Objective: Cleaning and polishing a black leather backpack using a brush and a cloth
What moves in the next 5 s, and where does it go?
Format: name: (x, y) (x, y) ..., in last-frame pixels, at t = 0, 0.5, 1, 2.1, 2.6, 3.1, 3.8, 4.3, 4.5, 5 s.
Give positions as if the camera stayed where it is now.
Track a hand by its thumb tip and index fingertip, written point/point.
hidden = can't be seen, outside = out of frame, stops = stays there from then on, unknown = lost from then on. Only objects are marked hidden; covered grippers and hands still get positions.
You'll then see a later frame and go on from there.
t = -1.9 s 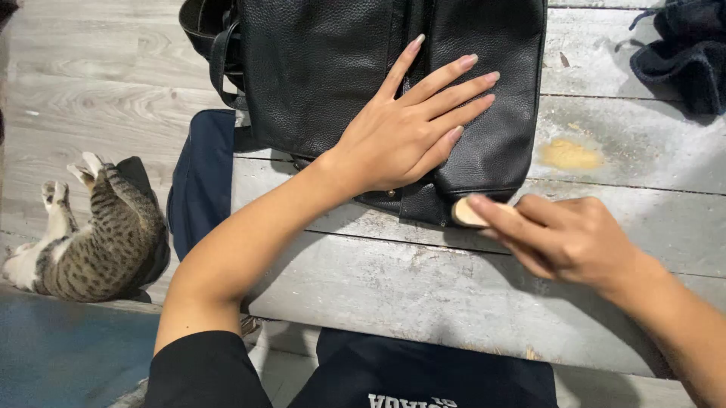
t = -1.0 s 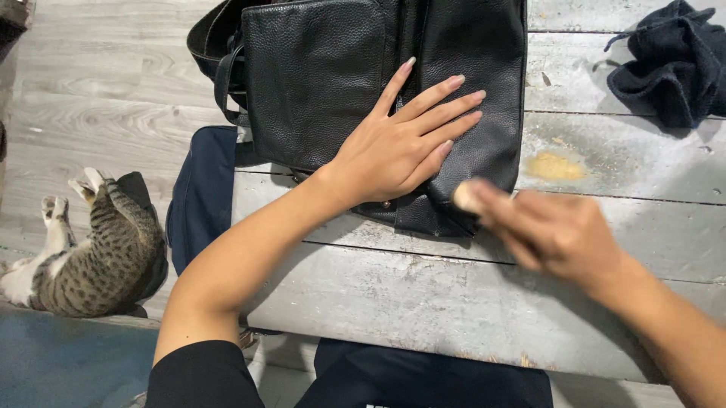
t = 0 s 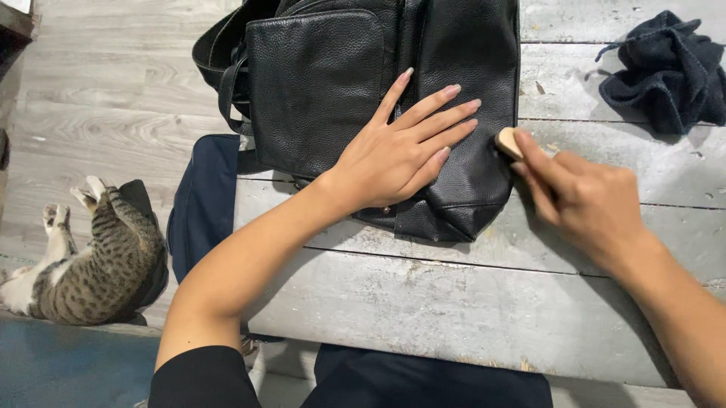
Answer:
wooden-handled brush: (522, 154) (485, 204) (479, 233) (475, 213) (481, 210) (513, 157) (471, 222) (470, 230) (516, 155) (489, 188)
right hand: (522, 169)/(520, 132) (498, 222)/(481, 196) (501, 246)/(466, 221) (482, 233)/(467, 202) (489, 229)/(475, 201) (517, 176)/(505, 148) (482, 238)/(468, 210) (475, 245)/(458, 217) (517, 170)/(512, 135) (502, 202)/(487, 175)

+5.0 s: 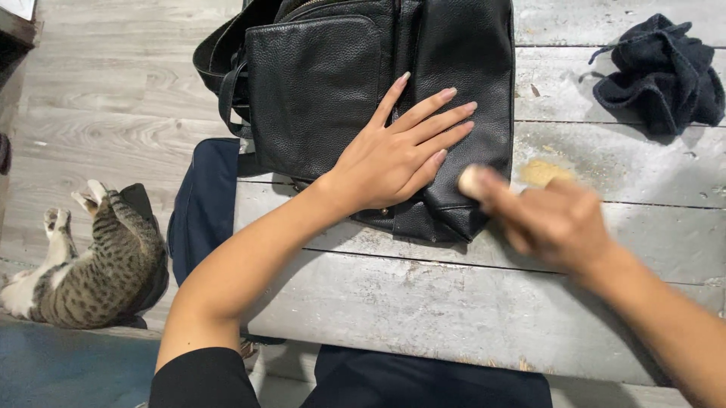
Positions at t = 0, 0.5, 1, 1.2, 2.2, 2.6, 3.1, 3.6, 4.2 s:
wooden-handled brush: (484, 189) (469, 223) (479, 222) (578, 110) (563, 131) stops
dark navy cloth: (660, 76) (660, 76) (660, 76) (660, 76) (649, 65) (585, 142) (482, 197) (498, 182) (477, 205)
left hand: (446, 156)/(475, 122) (446, 156)/(475, 122) (446, 155)/(475, 123) (445, 157)/(474, 123) (455, 155)/(428, 64) stops
right hand: (498, 203)/(483, 177) (479, 240)/(463, 212) (501, 222)/(477, 199) (581, 133)/(577, 95) (653, 84)/(668, 45) (577, 183)/(573, 173) (491, 229)/(479, 200) (496, 206)/(493, 173) (491, 238)/(474, 213)

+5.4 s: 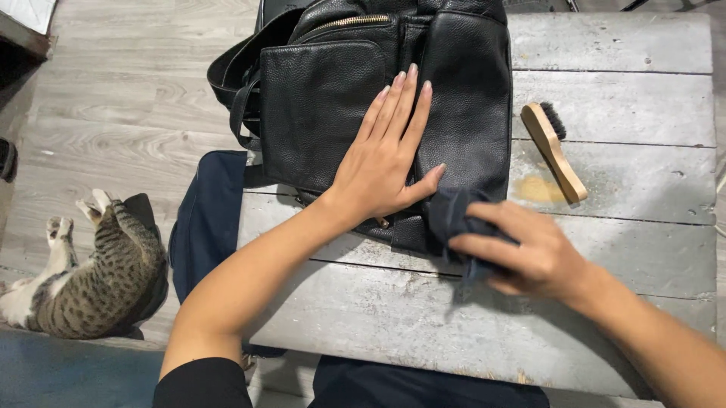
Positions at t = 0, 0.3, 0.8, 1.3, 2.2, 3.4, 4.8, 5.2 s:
dark navy cloth: (465, 230) (494, 189) (478, 208) (466, 226) (491, 201) (507, 176) (487, 200) (478, 212)
right hand: (483, 265)/(458, 241) (489, 209)/(486, 185) (489, 244)/(474, 212) (486, 250)/(463, 236) (497, 225)/(491, 191) (502, 198)/(502, 169) (506, 226)/(487, 191) (499, 239)/(480, 211)

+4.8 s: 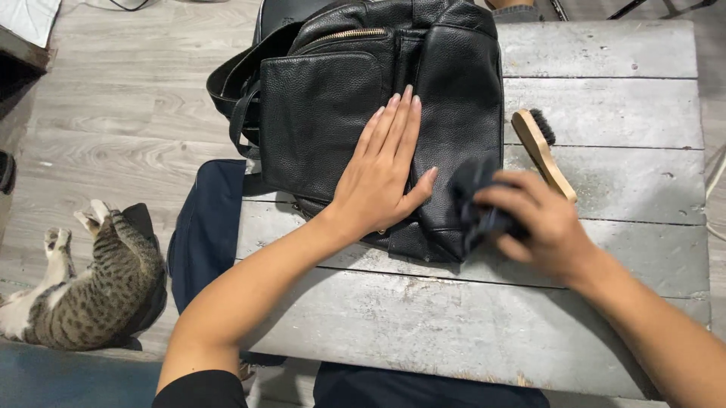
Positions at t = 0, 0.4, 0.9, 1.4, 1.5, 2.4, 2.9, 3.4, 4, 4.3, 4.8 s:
dark navy cloth: (482, 204) (472, 217) (492, 176) (473, 187) (474, 184) (480, 182) (475, 183) (484, 187) (458, 229) (471, 212) (473, 231)
left hand: (438, 170)/(419, 104) (437, 171)/(417, 104) (438, 170)/(419, 103) (438, 169)/(417, 103) (436, 171)/(418, 104) (401, 229)/(397, 173) (322, 391)/(343, 358) (399, 287)/(411, 259) (444, 153)/(461, 122) (439, 150)/(461, 122) (440, 147)/(461, 121)
right hand: (501, 229)/(482, 195) (494, 242)/(476, 215) (501, 202)/(495, 170) (486, 221)/(475, 189) (489, 214)/(481, 180) (488, 212)/(477, 180) (489, 210)/(476, 180) (488, 216)/(479, 186) (483, 256)/(471, 224) (481, 233)/(481, 201) (480, 268)/(473, 224)

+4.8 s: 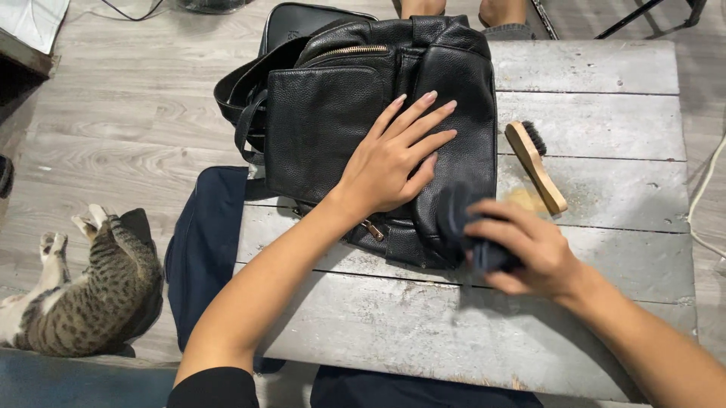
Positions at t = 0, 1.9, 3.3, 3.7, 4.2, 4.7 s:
wooden-handled brush: (534, 167) (530, 157) (546, 164) (546, 164) (529, 161) (543, 137)
dark navy cloth: (468, 229) (576, 131) stops
left hand: (437, 155)/(457, 131) (435, 157)/(455, 134) outside (409, 47)/(424, 31) (437, 175)/(448, 133) (436, 175)/(431, 112)
right hand: (475, 271)/(469, 229) (532, 178)/(549, 156) (300, 372)/(286, 369) (347, 285)/(328, 262) (531, 170)/(565, 162) (551, 165)/(567, 124)

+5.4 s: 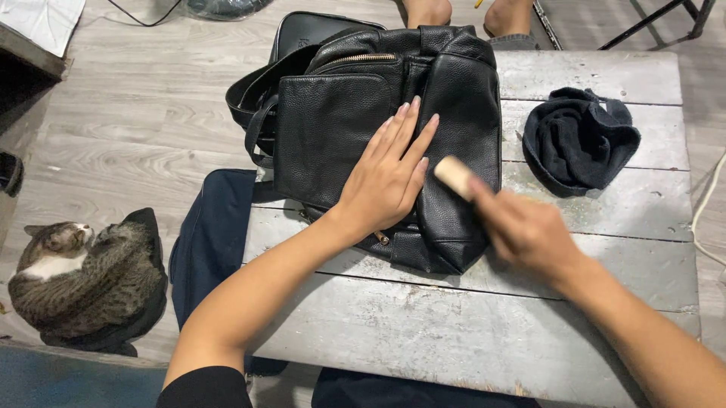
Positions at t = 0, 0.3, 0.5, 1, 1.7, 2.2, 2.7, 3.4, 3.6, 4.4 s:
wooden-handled brush: (467, 186) (495, 161) (454, 209) (464, 199) (473, 192) (461, 201) (444, 220) (489, 160) (456, 148) (452, 118)
left hand: (426, 161)/(439, 118) (427, 160)/(439, 118) (426, 161)/(439, 119) (427, 161)/(439, 118) (425, 164)/(435, 119) (424, 163)/(434, 119) (424, 163)/(434, 120) (422, 165)/(432, 122) (421, 164)/(431, 122) (420, 162)/(420, 120)
right hand: (489, 216)/(472, 184) (505, 185)/(494, 154) (478, 231)/(456, 206) (487, 226)/(472, 195) (489, 223)/(481, 185) (479, 231)/(470, 194) (467, 247)/(457, 215) (501, 187)/(500, 153) (477, 174)/(469, 139) (469, 133)/(463, 103)

